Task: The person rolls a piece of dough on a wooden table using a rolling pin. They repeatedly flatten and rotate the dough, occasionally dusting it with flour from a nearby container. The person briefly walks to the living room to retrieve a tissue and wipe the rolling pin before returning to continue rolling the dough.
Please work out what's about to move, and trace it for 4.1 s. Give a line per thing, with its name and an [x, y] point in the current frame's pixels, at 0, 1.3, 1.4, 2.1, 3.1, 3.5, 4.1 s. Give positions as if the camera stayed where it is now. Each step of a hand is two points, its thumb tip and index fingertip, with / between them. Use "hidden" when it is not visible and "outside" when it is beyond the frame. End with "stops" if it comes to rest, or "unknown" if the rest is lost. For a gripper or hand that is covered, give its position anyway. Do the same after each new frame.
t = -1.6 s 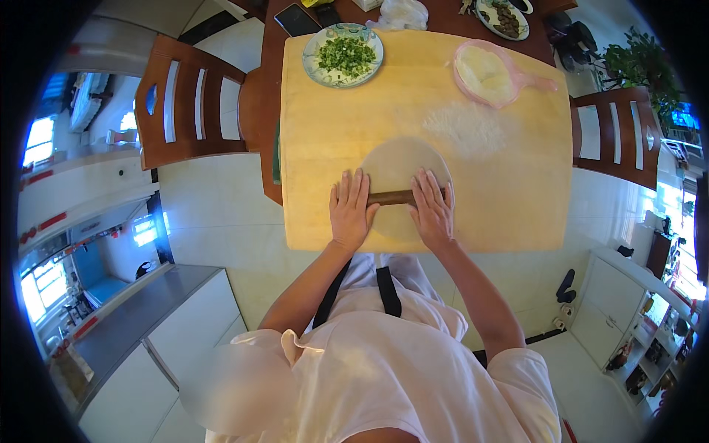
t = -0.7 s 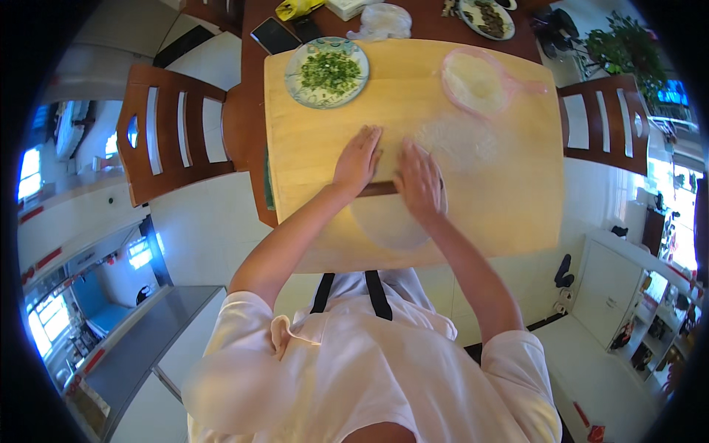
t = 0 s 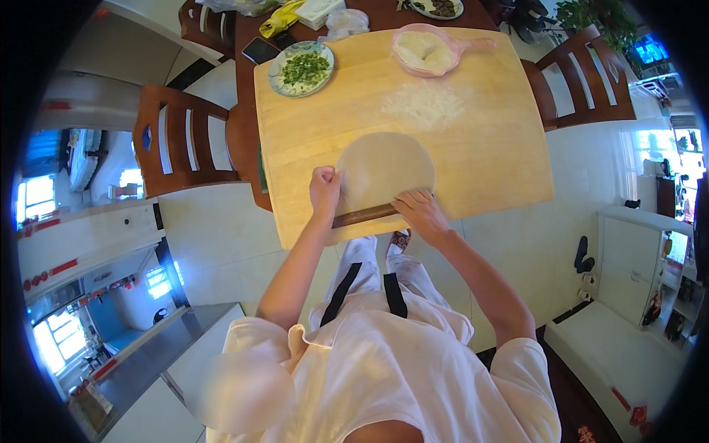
short dark wooden rolling pin: [378, 212] [365, 146] [364, 145] [377, 202] [369, 179] [359, 159] [366, 194]
flat round dough sheet: [384, 177] [382, 168] [382, 168] [369, 156] [381, 158] [378, 164] [375, 155]
left hand: [342, 175]/[330, 171] [348, 122]/[341, 102] [348, 119]/[341, 100] [341, 141]/[329, 143] [354, 181]/[335, 158] [339, 137]/[332, 116] [354, 132]/[343, 129]
right hand: [403, 216]/[396, 204] [372, 118]/[375, 96] [372, 116]/[375, 94] [402, 205]/[394, 193] [380, 173]/[378, 147] [368, 131]/[368, 109] [395, 195]/[388, 184]

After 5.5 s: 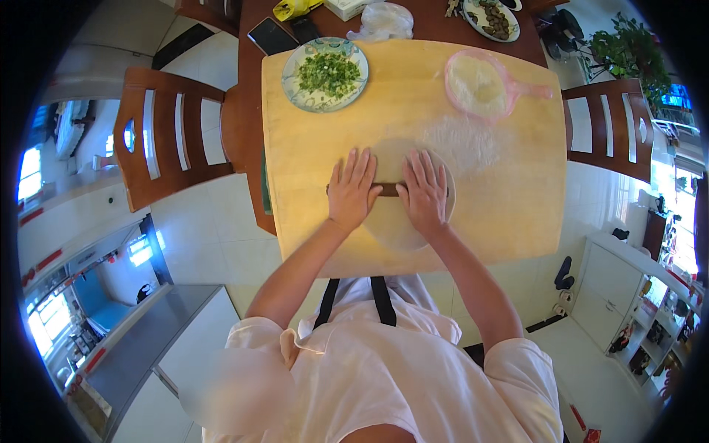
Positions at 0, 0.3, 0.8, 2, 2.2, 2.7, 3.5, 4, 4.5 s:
short dark wooden rolling pin: [387, 189] [390, 169] [457, 211] [514, 198] [513, 205] [508, 203] [500, 191] [492, 218] [611, 238]
flat round dough sheet: [402, 195] [403, 193] [401, 189] [458, 199] [464, 201] [421, 189] [426, 187] [428, 191] hidden
left hand: [380, 185]/[373, 154] [382, 150]/[381, 124] [374, 178]/[365, 168] [481, 235]/[479, 221] [482, 245]/[487, 220] [452, 207]/[454, 177] [474, 195]/[465, 173] [418, 136]/[426, 151] [626, 206]/[623, 205]
right hand: [403, 184]/[408, 156] [402, 151]/[410, 129] [479, 230]/[481, 215] [522, 228]/[529, 214] [521, 233]/[527, 219] [519, 230]/[525, 217] [494, 222]/[500, 207] [509, 255]/[506, 229] [602, 255]/[603, 245]

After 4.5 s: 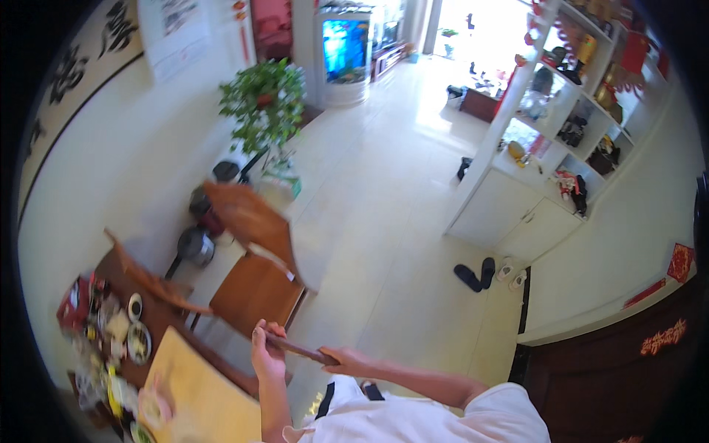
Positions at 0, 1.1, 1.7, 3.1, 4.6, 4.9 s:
short dark wooden rolling pin: [301, 350] [415, 104] [441, 71] [433, 44] [471, 50] [484, 55]
left hand: [251, 331]/[260, 325] [412, 110]/[409, 108] [432, 70]/[432, 70] [429, 46]/[427, 46] [472, 50]/[471, 50] [484, 55]/[484, 56]
right hand: [319, 370]/[315, 358] [432, 99]/[431, 102] [453, 71]/[452, 73] [438, 42]/[437, 43] [482, 53]/[481, 53] [492, 60]/[491, 60]

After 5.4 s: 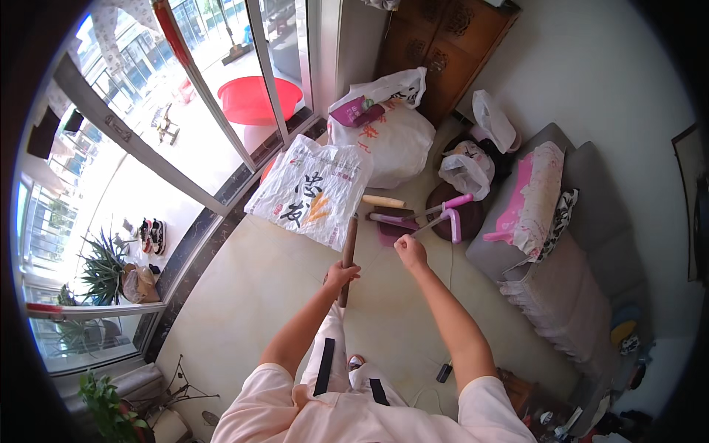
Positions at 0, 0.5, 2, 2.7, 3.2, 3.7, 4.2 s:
short dark wooden rolling pin: [347, 261] [347, 233] outside outside outside outside outside
long light wooden rolling pin: [371, 199] [368, 212] outside outside outside outside outside
left hand: [357, 270]/[353, 270] [355, 238]/[353, 237] outside outside outside outside outside
right hand: [392, 247]/[397, 244] [390, 231]/[391, 225] outside outside outside outside outside

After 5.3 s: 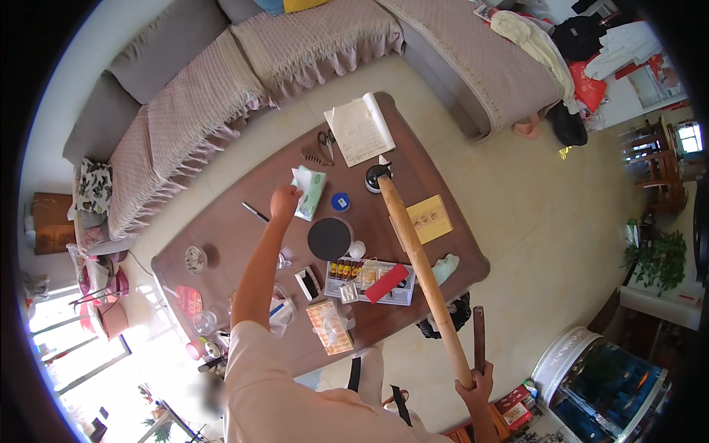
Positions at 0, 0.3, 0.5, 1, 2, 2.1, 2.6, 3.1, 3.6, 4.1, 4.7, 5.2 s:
short dark wooden rolling pin: [480, 349] [487, 343] [498, 346] [537, 353] [655, 302] [656, 300] [664, 256] [676, 238] [677, 178] [671, 133] [664, 134] [663, 138]
long light wooden rolling pin: [433, 297] [441, 300] [458, 304] [544, 329] [665, 283] [663, 280] [662, 240] [672, 221] [681, 174] [669, 129] [652, 113] [639, 83]
white tissue: [299, 178] [279, 190] [278, 182] [558, 256] [671, 279] [670, 279] [670, 234] [656, 153] [675, 153] [666, 123] [650, 98] [640, 78]
green soft tissue pack: [309, 194] [290, 207] [293, 228] [293, 228] hidden hidden hidden hidden hidden hidden hidden hidden
left hand: [300, 192]/[294, 193] [279, 196]/[275, 195] [269, 183]/[262, 182] [562, 206]/[555, 201] [663, 278]/[666, 276] [662, 277]/[664, 275] [659, 236]/[660, 234] [649, 156]/[646, 152] [671, 151]/[670, 149] [662, 128]/[660, 125] [644, 98]/[644, 96] [636, 78]/[636, 75]
right hand: [457, 383]/[468, 378] [464, 382]/[476, 376] [474, 383]/[487, 378] [515, 389]/[526, 383] [655, 306]/[655, 303] [657, 303]/[656, 299] [667, 250]/[665, 249] [681, 236]/[679, 233] [677, 169]/[678, 171] [672, 128]/[671, 128] [664, 130]/[663, 131] [662, 135]/[664, 138]

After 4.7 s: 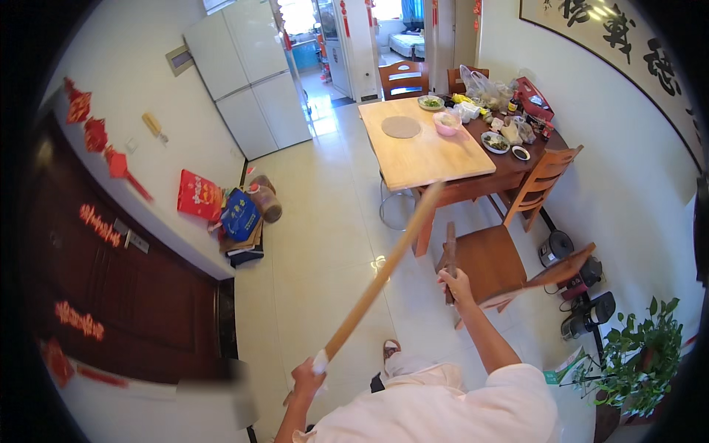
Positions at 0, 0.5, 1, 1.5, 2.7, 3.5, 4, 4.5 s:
short dark wooden rolling pin: [450, 262] [431, 167] [446, 151] [438, 145] stops
flat round dough sheet: [401, 127] [401, 127] [401, 127] [401, 127] [401, 127] [394, 126] [390, 116] [376, 86]
long light wooden rolling pin: [368, 297] [277, 228] [334, 169] [364, 133] [391, 149] [408, 146] [406, 168] [400, 200]
white tissue: [318, 364] [255, 291] [275, 175] [329, 124] [399, 110] hidden hidden hidden
left hand: [322, 372]/[315, 366] [258, 294]/[251, 289] [277, 179]/[275, 174] [327, 128]/[330, 123] [405, 104]/[406, 105] [389, 136]/[387, 136] [383, 123]/[384, 123] [377, 91]/[378, 92]
right hand: [438, 272]/[439, 273] [425, 173]/[433, 169] [447, 159]/[452, 151] [375, 140]/[381, 134] [369, 148]/[376, 148] [385, 159]/[392, 159] [385, 178]/[394, 179] [375, 208]/[387, 210]

